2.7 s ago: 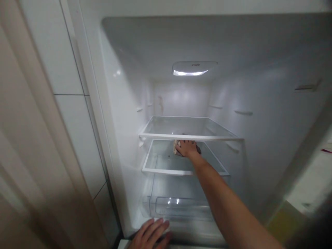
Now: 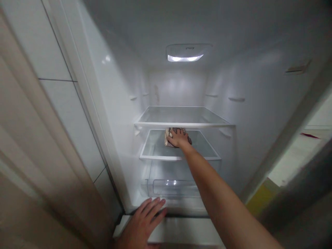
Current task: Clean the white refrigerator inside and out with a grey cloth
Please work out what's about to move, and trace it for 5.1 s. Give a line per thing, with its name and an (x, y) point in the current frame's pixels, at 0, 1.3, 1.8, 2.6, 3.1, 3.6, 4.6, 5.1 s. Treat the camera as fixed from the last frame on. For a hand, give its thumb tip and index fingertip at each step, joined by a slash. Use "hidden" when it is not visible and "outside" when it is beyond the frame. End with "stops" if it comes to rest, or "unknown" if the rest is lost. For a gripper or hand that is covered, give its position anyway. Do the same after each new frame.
grey patterned cloth: (176, 137) hidden (162, 153) (181, 138) (167, 153) (189, 139) (181, 176) (185, 212)
left hand: (156, 248)/(168, 211) (159, 248)/(168, 210) (156, 239)/(167, 210) (159, 248)/(168, 210) (156, 240)/(167, 211) (161, 239)/(168, 210) (158, 237)/(168, 213) (157, 237)/(167, 212)

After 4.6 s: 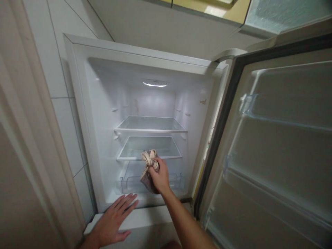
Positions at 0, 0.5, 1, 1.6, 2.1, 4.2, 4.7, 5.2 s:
grey patterned cloth: (150, 169) (153, 201) (148, 213) (145, 217) (144, 124) (140, 127) (157, 127) (172, 127)
left hand: (129, 227)/(138, 202) (128, 228)/(138, 203) (129, 225)/(138, 205) (129, 224)/(137, 204) (126, 228)/(138, 202) (152, 124)/(146, 121) unknown
right hand: (151, 168)/(151, 162) (149, 220)/(145, 202) (142, 241)/(142, 217) (149, 215)/(145, 205) (147, 123)/(150, 112) (140, 206)/(145, 208) unknown

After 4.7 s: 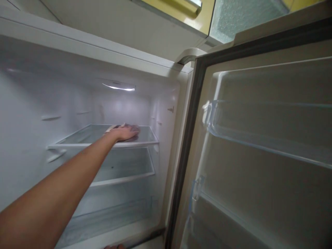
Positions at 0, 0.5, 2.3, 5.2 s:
grey patterned cloth: (121, 139) (142, 139) hidden hidden

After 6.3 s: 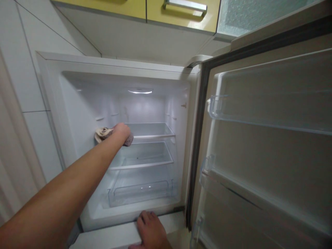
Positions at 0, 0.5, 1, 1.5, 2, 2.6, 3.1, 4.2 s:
grey patterned cloth: (113, 136) (136, 133) (157, 130) (151, 138) (122, 135) (149, 136) stops
right hand: outside/(138, 226) outside/(138, 226) (127, 236)/(138, 227) outside/(139, 225) outside/(137, 226) outside/(139, 225) (136, 224)/(140, 223) (134, 225)/(140, 224)

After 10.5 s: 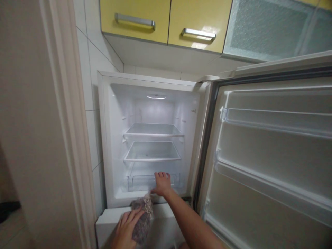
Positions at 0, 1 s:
grey patterned cloth: (142, 216) (143, 230)
clear plastic fridge drawer: (154, 180) (151, 199)
left hand: (129, 237)/(144, 211) (130, 245)/(141, 217)
right hand: (154, 190)/(155, 174) (155, 239)/(158, 199)

